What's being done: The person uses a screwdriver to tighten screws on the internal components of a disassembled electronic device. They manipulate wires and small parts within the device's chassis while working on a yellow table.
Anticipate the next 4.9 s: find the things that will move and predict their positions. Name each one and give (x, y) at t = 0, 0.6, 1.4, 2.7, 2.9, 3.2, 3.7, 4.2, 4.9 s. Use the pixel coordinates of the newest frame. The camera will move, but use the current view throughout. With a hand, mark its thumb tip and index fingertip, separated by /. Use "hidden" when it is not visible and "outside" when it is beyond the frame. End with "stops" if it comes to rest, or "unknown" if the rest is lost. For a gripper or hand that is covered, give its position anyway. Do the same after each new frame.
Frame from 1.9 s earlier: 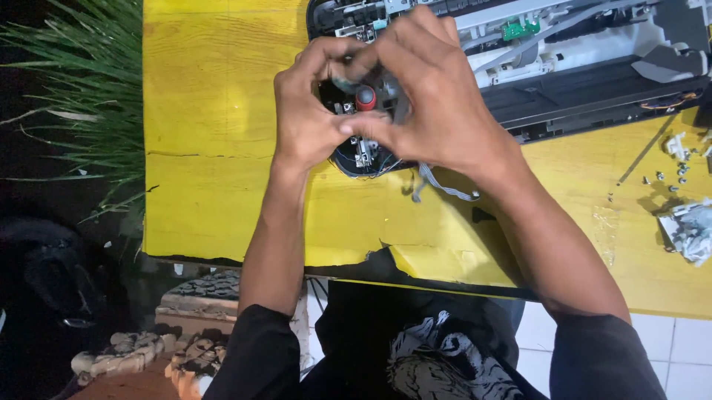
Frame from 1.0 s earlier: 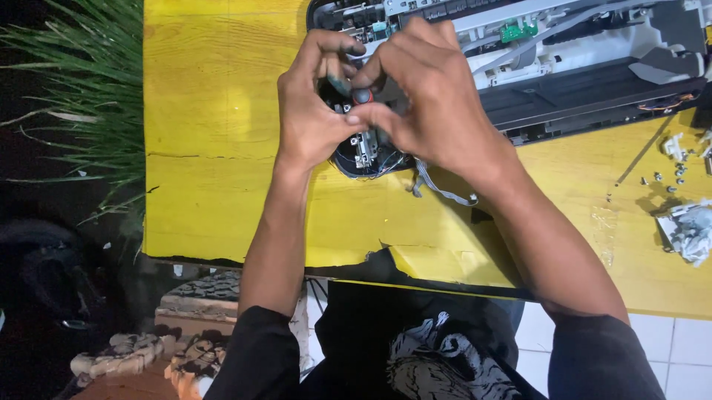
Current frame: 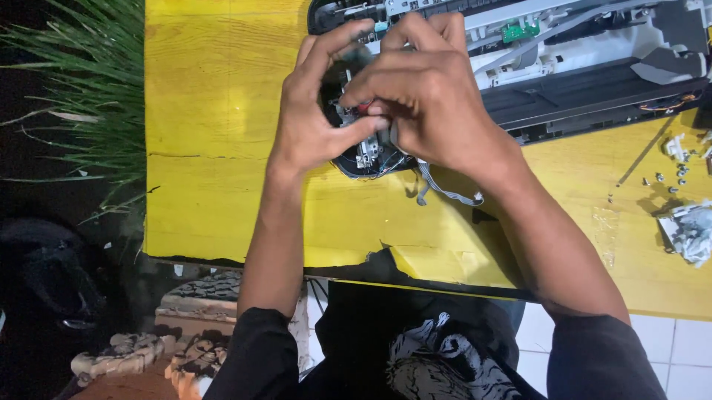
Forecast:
red-handled screwdriver: (365, 107) (362, 102) (367, 100) (371, 99) (362, 101) (366, 113) (367, 103) (369, 101) (468, 11)
left hand: (391, 114)/(363, 26) (372, 101)/(362, 26) (378, 109)/(367, 29) (386, 103)/(367, 55) (373, 106)/(373, 33) (387, 124)/(360, 31) (387, 115)/(364, 21) (387, 105)/(357, 32) (367, 146)/(337, 111)
right hand: (370, 87)/(344, 97) (341, 108)/(347, 88) (344, 114)/(360, 91) (353, 127)/(358, 78) (345, 122)/(349, 91) (366, 90)/(342, 108) (346, 106)/(354, 93) (340, 126)/(364, 93) outside

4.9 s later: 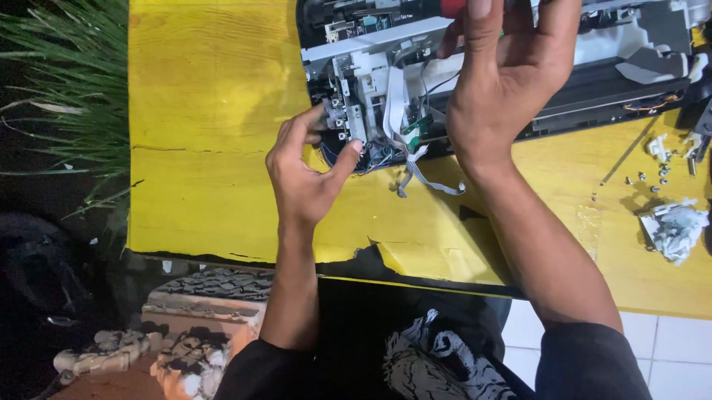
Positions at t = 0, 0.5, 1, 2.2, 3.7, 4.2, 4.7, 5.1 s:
red-handled screwdriver: (451, 8) (446, 10) (445, 12) (444, 18) hidden hidden (417, 32) (410, 31)
left hand: (354, 143)/(324, 107) (361, 120)/(300, 88) (346, 103)/(329, 96) (348, 99)/(332, 91) (359, 158)/(343, 158) (358, 160)/(343, 160) (363, 159)/(340, 131) (363, 164)/(341, 130)
right hand: outside outside outside outside/(475, 12) outside/(465, 8) (449, 4)/(462, 5) (451, 4)/(460, 11) outside/(459, 4)

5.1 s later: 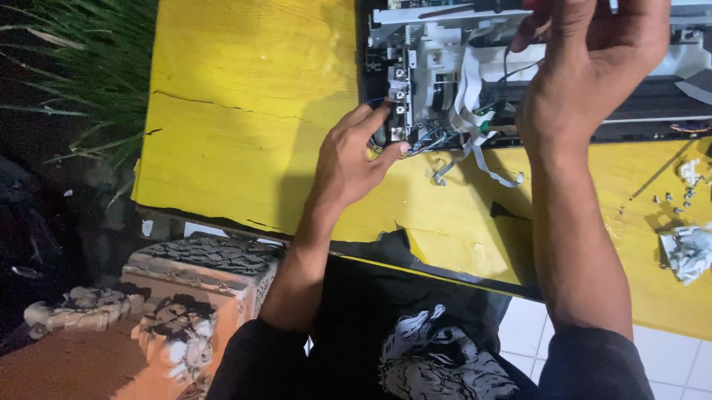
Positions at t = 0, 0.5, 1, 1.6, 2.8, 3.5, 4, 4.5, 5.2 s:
red-handled screwdriver: (523, 4) (527, 4) (510, 45) (447, 56) (432, 64) (432, 63) (428, 60) (419, 76) (424, 76)
left hand: (404, 146)/(384, 108) (395, 145)/(386, 103) (354, 75)/(356, 66) (433, 67)/(435, 45) (436, 67)/(430, 55) (435, 67)/(427, 56) (434, 82)/(445, 8) (429, 80)/(433, 4) (442, 80)/outside
right hand: outside outside (561, 13)/(550, 21) (428, 63)/(435, 34) (425, 64)/(427, 47) (426, 59)/(428, 42) (409, 68)/(442, 51) (425, 70)/(407, 43) (465, 48)/(407, 43)

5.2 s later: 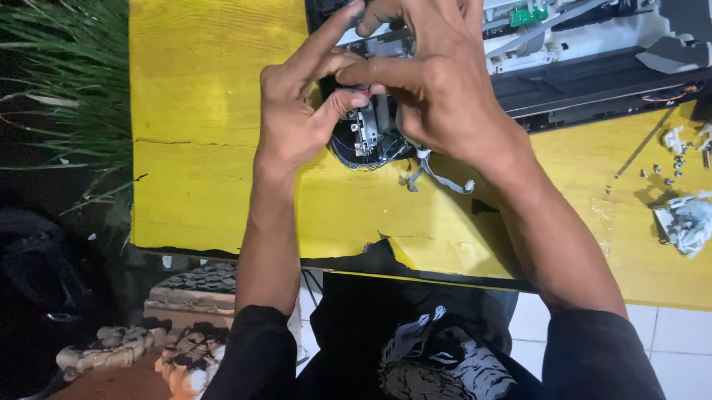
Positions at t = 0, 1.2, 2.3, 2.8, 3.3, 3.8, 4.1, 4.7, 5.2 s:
red-handled screwdriver: (363, 90) (378, 77) (462, 173) (462, 173) (360, 192) (319, 219) (279, 226) (334, 106) (366, 88)
slim black screwdriver: hidden hidden outside (668, 195) (538, 215) (427, 233) (388, 206) (374, 178) (376, 166)
left hand: (373, 94)/(349, 10) (382, 93)/(377, 62) (667, 197)/(704, 174) (651, 199)/(676, 181) (373, 227)/(370, 212) (323, 229)/(311, 216) (287, 231)/(269, 215) (366, 101)/(335, 99) (383, 96)/(350, 83)
right hand: (394, 58)/(333, 64) (380, 91)/(370, 44) outside outside (687, 280)/(656, 272) (423, 265)/(422, 255) (392, 239)/(401, 225) (369, 213)/(378, 202) (384, 195)/(387, 186)

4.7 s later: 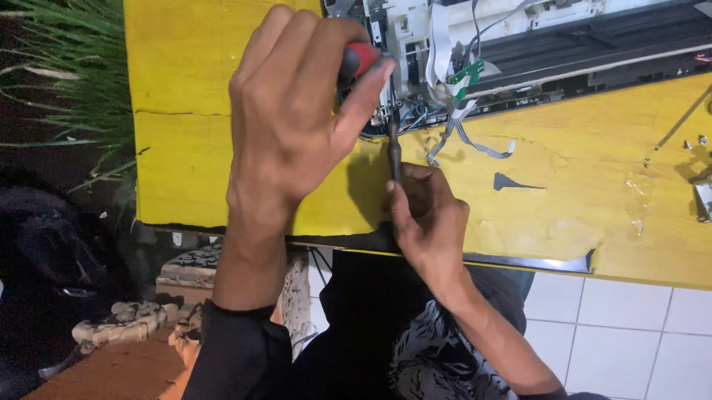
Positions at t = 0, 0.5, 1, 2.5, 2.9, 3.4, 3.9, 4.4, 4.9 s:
red-handled screwdriver: (359, 61) (391, 45) (385, 38) (380, 36) (381, 35) (384, 31) stops
slim black screwdriver: (395, 150) (398, 137) (396, 136) (414, 169) (401, 162) (393, 156) (395, 149) (396, 139) (396, 136)
left hand: (397, 55)/(360, 54) (409, 55)/(372, 40) (406, 47)/(369, 32) (398, 43)/(372, 35) (399, 44)/(374, 34) (401, 37)/(376, 28) (402, 42)/(377, 35) (405, 42)/(379, 33) (407, 31)/(375, 27)
right hand: (388, 189)/(398, 177) (406, 169)/(408, 159) (410, 163)/(398, 158) (427, 204)/(401, 201) (410, 192)/(386, 197) (390, 194)/(382, 182) (389, 186)/(387, 172) (393, 176)/(391, 153) (392, 170)/(390, 148)

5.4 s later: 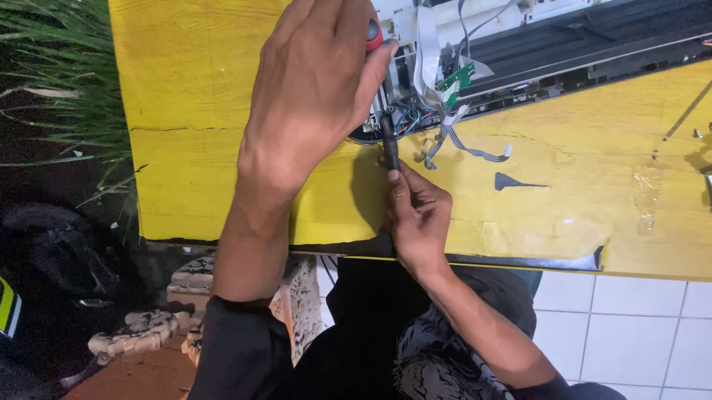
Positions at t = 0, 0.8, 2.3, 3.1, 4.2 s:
red-handled screwdriver: (374, 39) (378, 34) (378, 21) stops
left hand: (394, 42)/(360, 35) (395, 43)/(373, 14) (393, 31)/outside (392, 37)/outside (388, 35)/outside
right hand: (393, 176)/(375, 162) (397, 170)/(371, 168) (393, 174)/(370, 168) (384, 185)/(398, 143) (389, 175)/(402, 142)

